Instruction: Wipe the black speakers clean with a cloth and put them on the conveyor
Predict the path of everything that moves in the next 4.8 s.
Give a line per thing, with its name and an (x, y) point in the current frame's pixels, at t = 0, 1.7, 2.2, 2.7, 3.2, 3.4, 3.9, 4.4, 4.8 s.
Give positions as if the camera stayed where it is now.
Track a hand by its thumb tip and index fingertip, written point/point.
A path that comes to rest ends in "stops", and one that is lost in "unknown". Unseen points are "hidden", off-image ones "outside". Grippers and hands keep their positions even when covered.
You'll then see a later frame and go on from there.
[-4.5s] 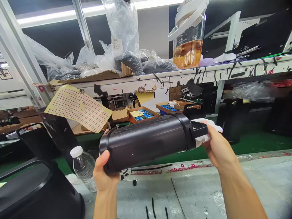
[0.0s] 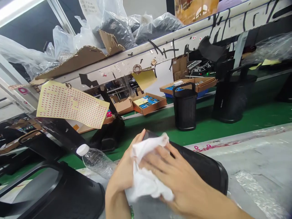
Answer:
black Merkury speaker: hidden (204, 143) (189, 133) (164, 129) (181, 131) (189, 136) (176, 138) (183, 142) (178, 187)
white cloth: (147, 170) outside outside (186, 127) (291, 97) (280, 98) (267, 102) (276, 103) (219, 147)
right hand: (154, 176)/(142, 147) outside (284, 101)/(259, 98) (178, 152)/(174, 125) outside/(282, 86) (282, 95)/(259, 95) (276, 98)/(247, 95) (286, 99)/(253, 100) (218, 143)/(217, 143)

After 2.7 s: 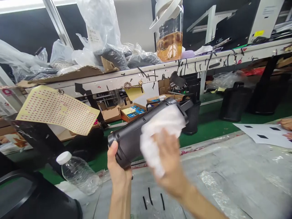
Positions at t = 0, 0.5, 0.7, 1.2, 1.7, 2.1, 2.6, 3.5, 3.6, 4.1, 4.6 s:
black Merkury speaker: (145, 134) (156, 135) (161, 138) (152, 140) (156, 142) (155, 184) (156, 195) (156, 195) (156, 195) (156, 195) (154, 191)
white cloth: (161, 133) (219, 115) (214, 115) (207, 117) (211, 118) (187, 150) (174, 151) (153, 154) (153, 153) (163, 138) (144, 204)
clear plastic bottle with white cap: (79, 174) (79, 174) (79, 174) (79, 174) (79, 174) (79, 174) (78, 173) (115, 145) (114, 147) (88, 173) (88, 174)
left hand: (115, 140)/(119, 135) (116, 140)/(117, 137) (117, 140)/(117, 137) (109, 141)/(113, 138) (110, 140)/(113, 135) (112, 180)/(118, 179) (94, 173)/(64, 186) (115, 151)/(131, 139) (115, 154)/(126, 139) (100, 168)/(79, 169) (123, 193)/(121, 181)
right hand: (155, 153)/(152, 131) (220, 112)/(215, 108) (215, 113)/(205, 112) (211, 115)/(199, 112) (214, 116)/(201, 115) (186, 147)/(185, 147) unknown

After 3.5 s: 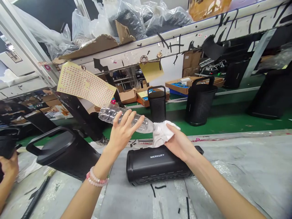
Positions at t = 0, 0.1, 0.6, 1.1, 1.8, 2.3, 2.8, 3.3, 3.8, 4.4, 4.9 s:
white cloth: (163, 133) (163, 133) (176, 120) (150, 169) (156, 166) (164, 163) (190, 143) (206, 142) (168, 163) (161, 157) hidden
clear plastic bottle with white cap: (128, 120) (127, 122) (107, 139) stops
left hand: (128, 125)/(143, 117) (128, 128)/(138, 117) (116, 137)/(101, 135) (133, 157)/(132, 149) (135, 156)/(134, 150) stops
right hand: (165, 124)/(161, 122) (167, 123)/(163, 121) (175, 118)/(169, 116) (168, 182)/(156, 163) (165, 173)/(160, 156) (166, 173)/(160, 159) (193, 138)/(190, 138) (201, 145)/(201, 141) (182, 180)/(161, 166) (176, 179)/(157, 162) unknown

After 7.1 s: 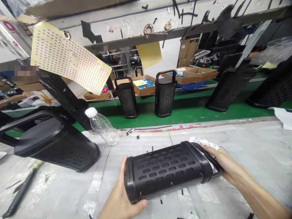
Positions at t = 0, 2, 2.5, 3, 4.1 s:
black Merkury speaker: (170, 170) (168, 168) (168, 174) (160, 167) (162, 167)
white cloth: (204, 147) hidden (220, 160) (194, 153) (246, 166)
left hand: (146, 196)/(124, 157) (143, 191)/(123, 156) (141, 187)/(127, 159) (149, 198)/(125, 161) (146, 194)/(127, 160)

